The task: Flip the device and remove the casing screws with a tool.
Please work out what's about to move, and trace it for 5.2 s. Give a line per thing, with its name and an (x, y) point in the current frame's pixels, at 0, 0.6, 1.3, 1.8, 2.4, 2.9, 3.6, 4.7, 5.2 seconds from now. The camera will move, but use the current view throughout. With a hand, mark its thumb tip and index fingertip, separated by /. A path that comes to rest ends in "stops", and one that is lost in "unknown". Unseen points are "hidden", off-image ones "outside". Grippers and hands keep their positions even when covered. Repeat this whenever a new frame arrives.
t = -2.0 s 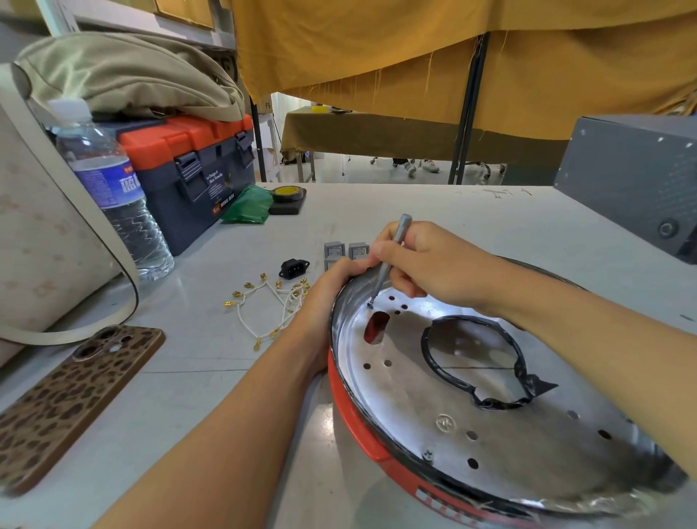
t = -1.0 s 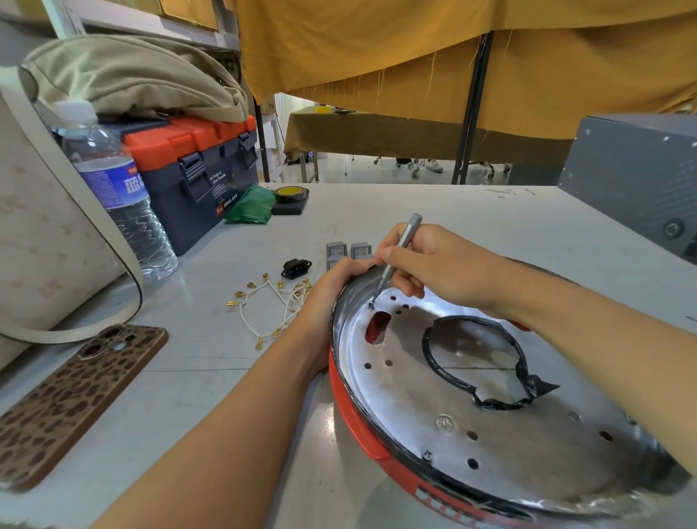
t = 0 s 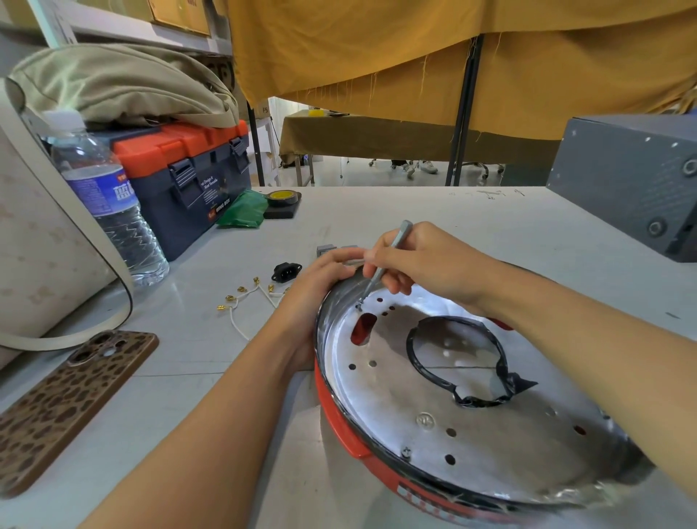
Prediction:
red round cooker base with metal inner plate: (477, 385) (474, 384) (467, 383) (465, 383) (465, 383) (464, 382) (465, 374) (478, 376) (481, 371)
slim gray screwdriver: (383, 264) (387, 262) (390, 264) (391, 269) (391, 265) (400, 243) (413, 310) (431, 311) (428, 306)
small silver screw: (358, 308) (359, 307) (360, 307) (359, 308) (362, 300) (364, 294) (322, 278) hidden hidden
left hand: (352, 268)/(374, 260) (346, 284)/(375, 287) (354, 295)/(371, 293) (355, 291)/(370, 292) (367, 294)/(371, 301) (364, 283)/(368, 289) (321, 277)/(313, 275) (270, 344)/(289, 338) (337, 312)/(346, 303)
right hand: (362, 252)/(366, 278) (364, 257)/(374, 275) (371, 259)/(373, 279) (370, 250)/(368, 281) (373, 259)/(369, 284) (383, 224)/(380, 258) (387, 324)/(380, 321) (405, 323)/(388, 318) (412, 315)/(393, 311)

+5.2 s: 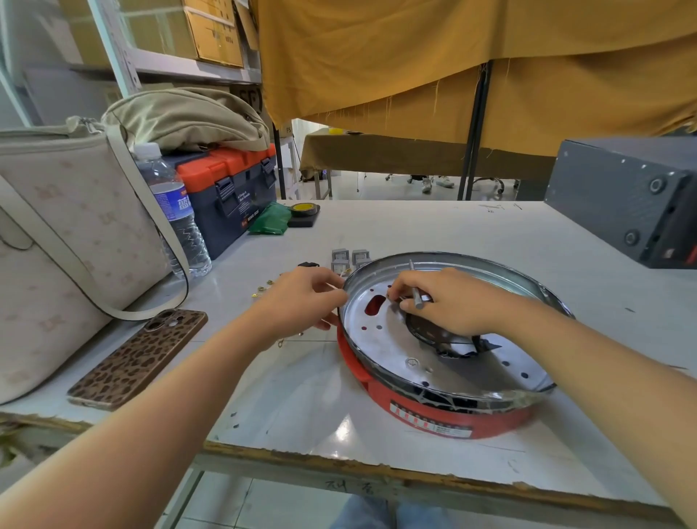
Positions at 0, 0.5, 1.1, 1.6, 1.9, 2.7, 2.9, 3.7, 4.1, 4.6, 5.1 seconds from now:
slim gray screwdriver: (416, 292) (426, 270) (416, 275) (391, 263) (380, 287) (376, 286) (369, 285) (362, 285) stops
small silver screw: hidden (367, 356) (356, 334) (359, 327) stops
small silver screw: hidden (526, 381) hidden hidden hidden (493, 389) stops
left hand: (346, 294)/(353, 289) (347, 282)/(357, 272) (347, 280)/(353, 274) (346, 287)/(366, 273) (350, 288)/(365, 275) (351, 285)/(367, 271) (351, 284)/(367, 272) (353, 270)/(367, 277) (353, 275)/(366, 280) (352, 276)/(368, 278) (350, 279)/(366, 274)
right hand: (403, 299)/(389, 296) (395, 272)/(387, 286) (392, 268)/(382, 284) (370, 257)/(370, 282) (368, 286)/(376, 294) (357, 283)/(369, 294) (344, 287)/(364, 293) (341, 272)/(361, 302) (342, 274)/(356, 301) (330, 277)/(363, 293) (343, 281)/(364, 303)

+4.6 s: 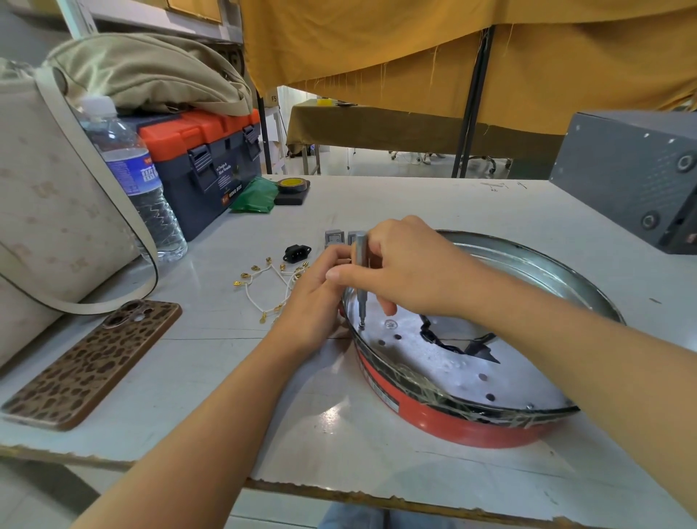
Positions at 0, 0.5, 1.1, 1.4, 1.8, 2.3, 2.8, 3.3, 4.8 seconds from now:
slim gray screwdriver: (362, 279) (366, 277) (374, 278) (373, 275) (369, 277) (374, 277) (365, 273) (371, 275) (381, 277)
right hand: (327, 266)/(368, 286) (343, 270)/(369, 297) (356, 275)/(369, 292) (354, 276)/(360, 289) (351, 258)/(374, 291) (353, 275)/(368, 294) (347, 280)/(353, 290) (348, 261)/(356, 291) (348, 260)/(361, 305)

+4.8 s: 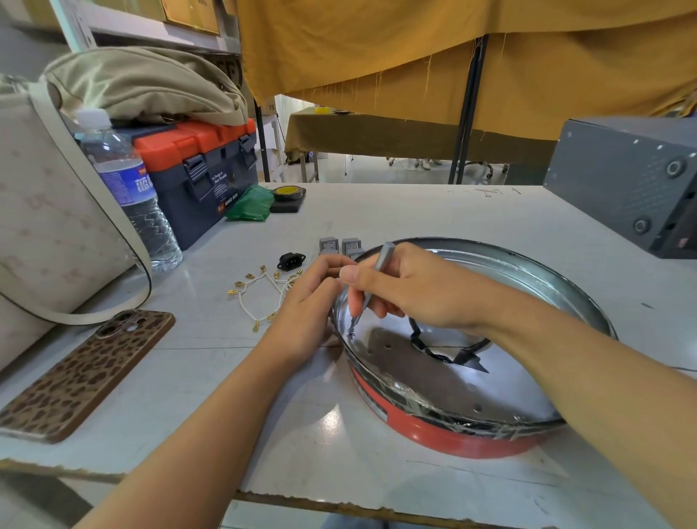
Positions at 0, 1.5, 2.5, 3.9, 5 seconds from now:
left hand: (345, 273)/(361, 270) (349, 303)/(363, 310) (347, 304)/(357, 320) (349, 310)/(363, 323) (351, 314)/(359, 321)
right hand: (338, 269)/(351, 313) (349, 282)/(355, 298) (337, 266)/(353, 303) (346, 262)/(364, 303) (347, 275)/(359, 296)

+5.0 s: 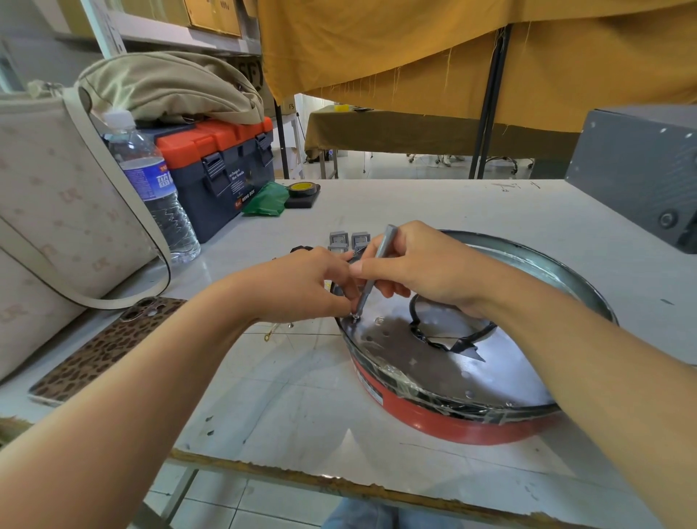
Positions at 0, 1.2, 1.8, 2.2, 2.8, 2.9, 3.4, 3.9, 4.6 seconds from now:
slim gray screwdriver: (374, 273) (382, 259) (414, 207) (403, 294) (404, 290) (404, 287) (410, 260) (410, 261) (405, 287)
small silver screw: (355, 321) (357, 315) (327, 277) (298, 313) (298, 323) (298, 323) hidden hidden hidden
small silver screw: hidden hidden hidden hidden hidden hidden hidden (394, 365) (368, 342)
left hand: (353, 303)/(361, 310) (362, 308)/(360, 315) (325, 265)/(324, 265) (292, 309)/(302, 310) (302, 304)/(315, 308) (312, 285)/(322, 290) (342, 293)/(346, 276) (350, 254)/(357, 253) (345, 267)/(361, 256)
right hand: (347, 264)/(358, 284) (369, 243)/(369, 271) (378, 208)/(368, 233) (373, 297)/(368, 305) (377, 286)/(368, 303) (377, 283)/(368, 302) (388, 269)/(371, 281) (391, 268)/(377, 289) (383, 292)/(367, 303)

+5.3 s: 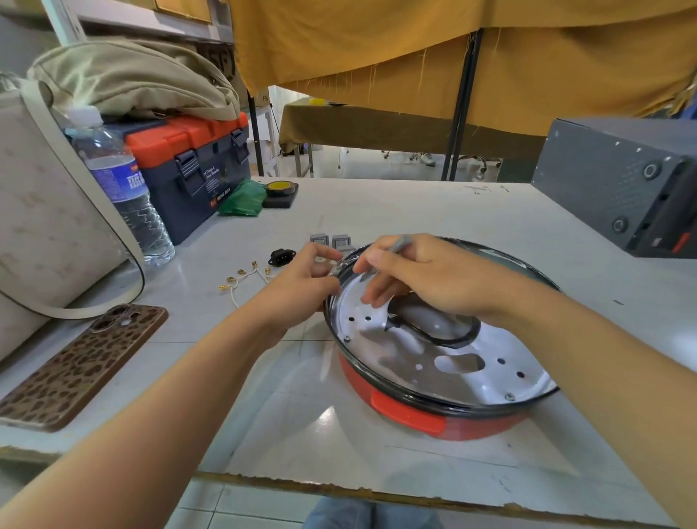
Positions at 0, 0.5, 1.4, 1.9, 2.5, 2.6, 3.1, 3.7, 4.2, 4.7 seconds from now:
slim gray screwdriver: (384, 259) (372, 280) (364, 282) (360, 284) (357, 283) (356, 282) (357, 283) (358, 286) (362, 285) (356, 282)
left hand: (336, 286)/(344, 259) (348, 277)/(358, 255) (347, 279)/(360, 255) (348, 274)/(359, 259) (348, 267)/(359, 258) (349, 266)/(359, 257) (350, 264)/(359, 256) (348, 265)/(356, 254) (345, 265)/(356, 254) (352, 260)/(357, 250)
right hand: (362, 248)/(353, 276) (351, 282)/(359, 289) (336, 287)/(355, 293) (335, 289)/(355, 299) (334, 293)/(352, 301) (335, 291)/(349, 297) (334, 260)/(357, 296) (346, 269)/(364, 309) (338, 272)/(358, 302) (339, 270)/(351, 300)

